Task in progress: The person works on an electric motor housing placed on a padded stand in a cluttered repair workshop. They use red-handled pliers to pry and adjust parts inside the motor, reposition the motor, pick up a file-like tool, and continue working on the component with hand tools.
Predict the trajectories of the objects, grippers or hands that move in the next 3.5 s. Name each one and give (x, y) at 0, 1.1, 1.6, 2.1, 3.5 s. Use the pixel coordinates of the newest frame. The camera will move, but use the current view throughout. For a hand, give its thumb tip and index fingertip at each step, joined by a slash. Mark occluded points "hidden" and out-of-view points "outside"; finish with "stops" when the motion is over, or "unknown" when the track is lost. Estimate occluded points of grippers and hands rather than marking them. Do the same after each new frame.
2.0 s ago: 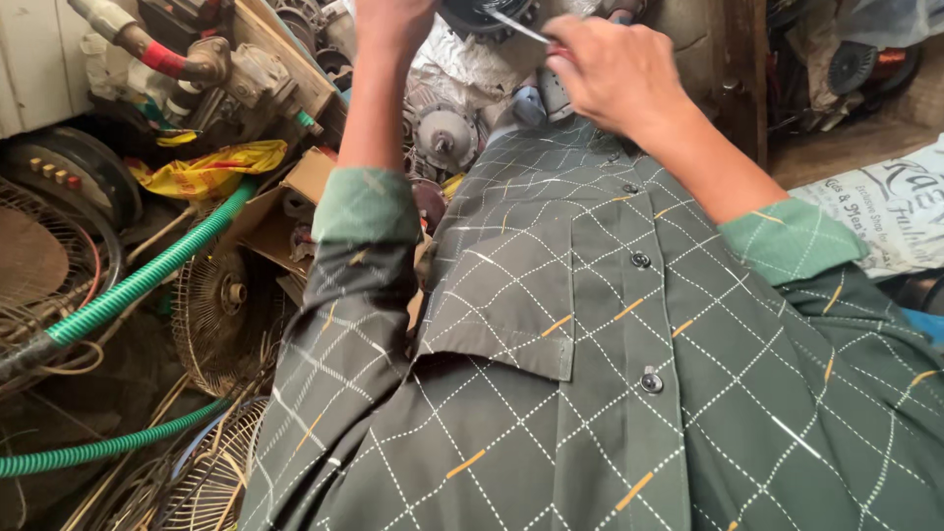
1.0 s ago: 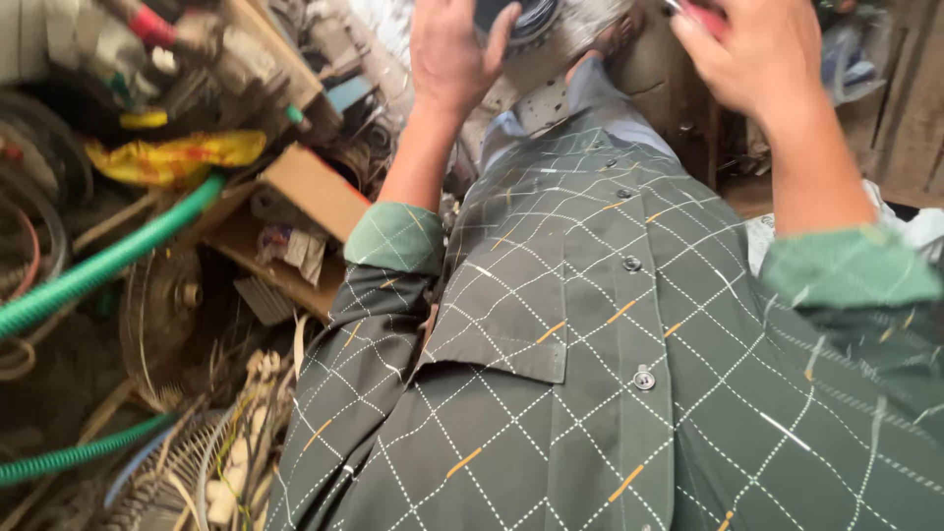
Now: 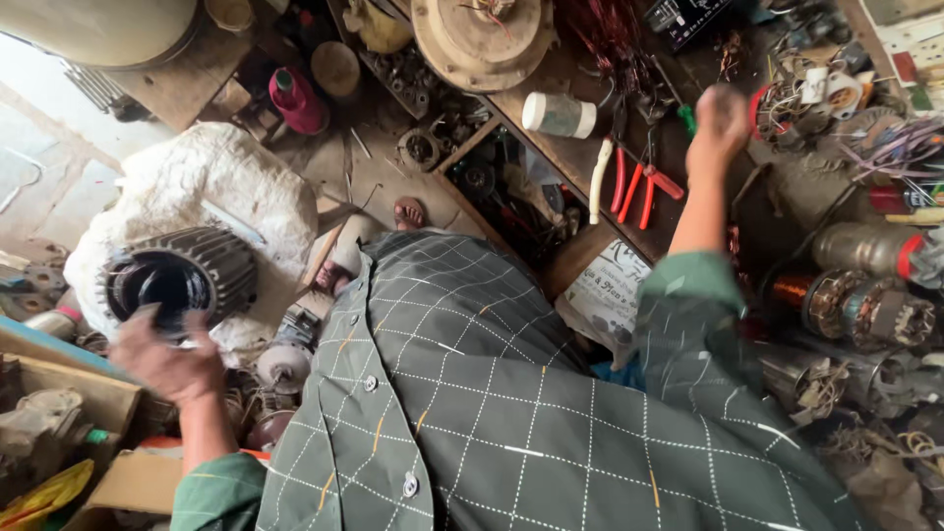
black smartphone: (690, 15) (693, 15) (694, 19) (693, 37) hidden
left hand: (180, 310)/(148, 315) (141, 289)/(141, 295) (182, 307)/(168, 323) (192, 318)/(182, 322) (188, 314)/(174, 312)
right hand: (708, 80)/(715, 74) (678, 14)/(692, 13) (706, 9)/(706, 18) (693, 33)/(702, 19) unknown

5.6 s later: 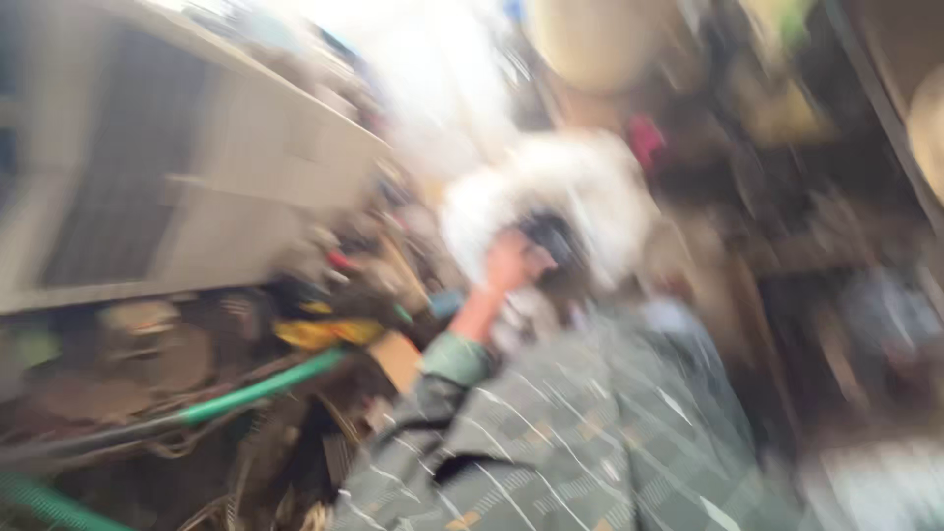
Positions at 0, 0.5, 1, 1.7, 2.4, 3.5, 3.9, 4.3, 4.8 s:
ribbed electric motor housing: (546, 243) (543, 239) (541, 240) (543, 238) (548, 266) (556, 266) stops
orange-red handled pliers: hidden hidden outside (591, 283) (577, 282) (592, 270) (586, 279) stops
left hand: (556, 258)/(543, 245) (554, 249)/(535, 236) (539, 228)/(537, 238) (539, 250)/(538, 249) (531, 249)/(530, 261) (540, 252)/(539, 263) (539, 254)/(541, 258) (539, 255)/(546, 263) (538, 252)/(540, 266)

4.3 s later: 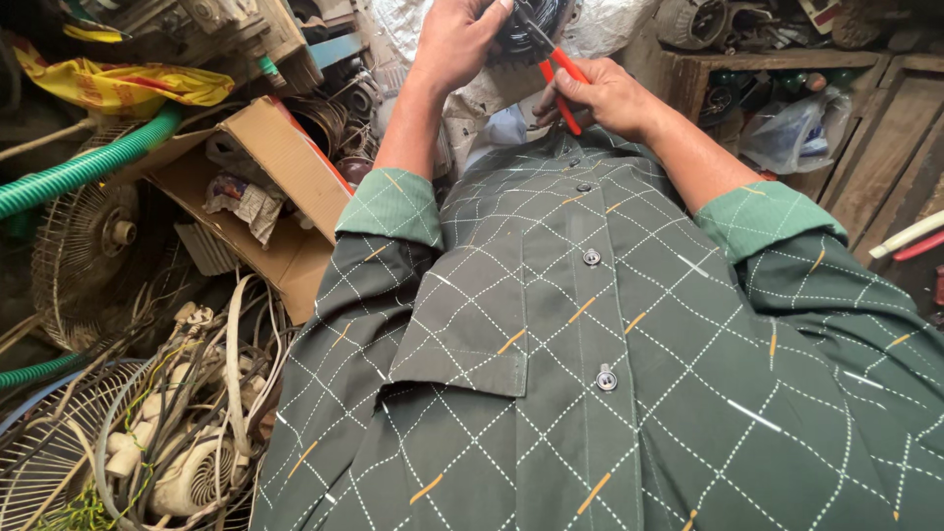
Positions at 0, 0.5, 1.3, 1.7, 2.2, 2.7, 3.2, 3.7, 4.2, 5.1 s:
ribbed electric motor housing: (527, 32) (522, 31) (500, 28) (514, 19) (509, 22) (510, 24) (509, 34) (500, 42) (504, 33) outside
orange-red handled pliers: (556, 65) (553, 64) hidden hidden (570, 63) (557, 54) (562, 47) (546, 60) (547, 75) outside
left hand: (507, 0)/(511, 18) outside/(499, 21) (475, 53)/outside (519, 22)/(503, 13) outside (497, 24)/outside (492, 25)/(493, 19) (485, 35)/(484, 21) (485, 37)/(487, 17) (520, 13)/outside

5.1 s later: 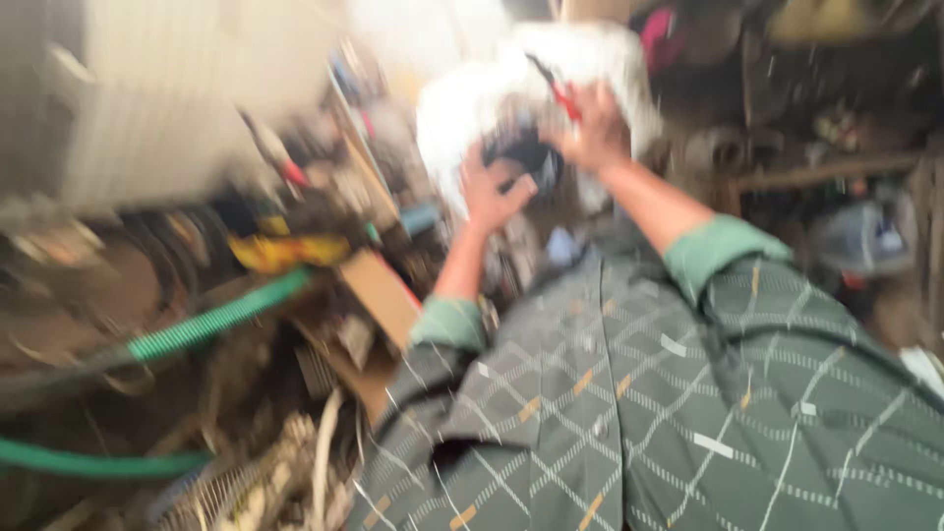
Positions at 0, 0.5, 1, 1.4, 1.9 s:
ribbed electric motor housing: (521, 156) (527, 160) (532, 156) (537, 153) (545, 169)
orange-red handled pliers: (562, 96) (590, 175) (588, 214) stops
right hand: (535, 138)/(559, 101) (591, 196)/(582, 181) (588, 232)/(577, 219) stops

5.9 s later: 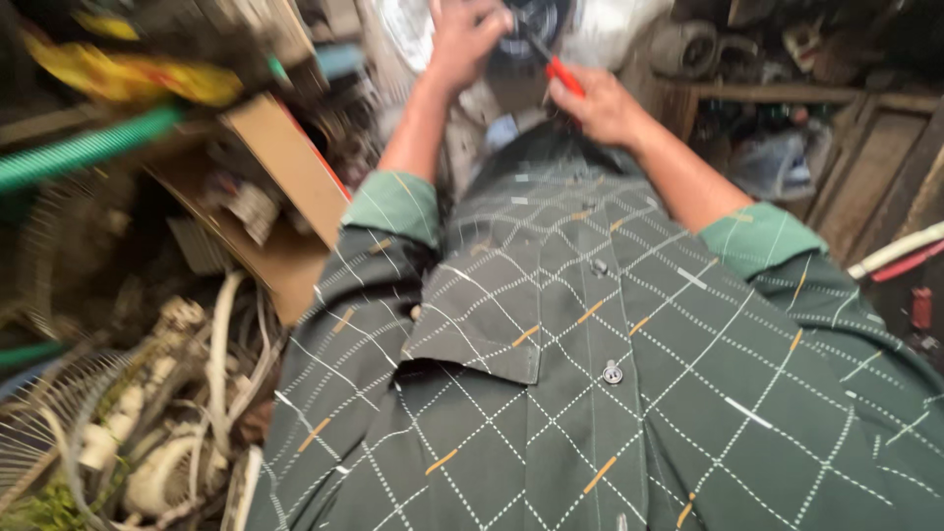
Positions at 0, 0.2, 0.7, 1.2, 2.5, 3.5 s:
pliers with one red and one white handle: (903, 255) (903, 255) (903, 255) (903, 255) hidden (582, 64)
orange-red handled pliers: (556, 69) (550, 46) (684, 47) (838, 153) hidden hidden
right hand: (552, 85)/(551, 93) (539, 69)/(534, 62) (669, 54)/(652, 58) (820, 148)/(812, 148) (831, 198)/(852, 194) (589, 141)/(588, 81)

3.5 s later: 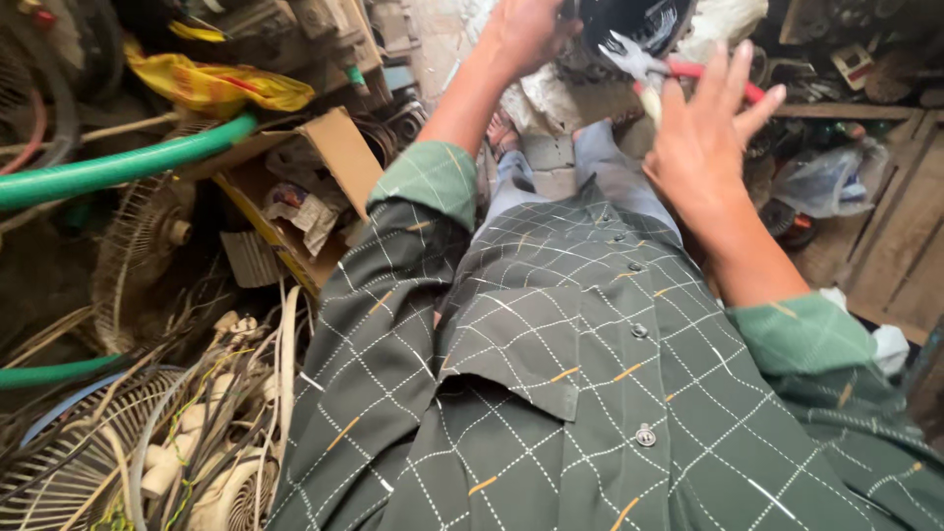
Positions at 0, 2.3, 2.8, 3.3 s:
pliers with one red and one white handle: (664, 74) (644, 147) (669, 163) (692, 151)
right hand: (658, 152)/(660, 93) (609, 229)/(601, 178) (630, 237)/(625, 183) (628, 226)/(617, 173)

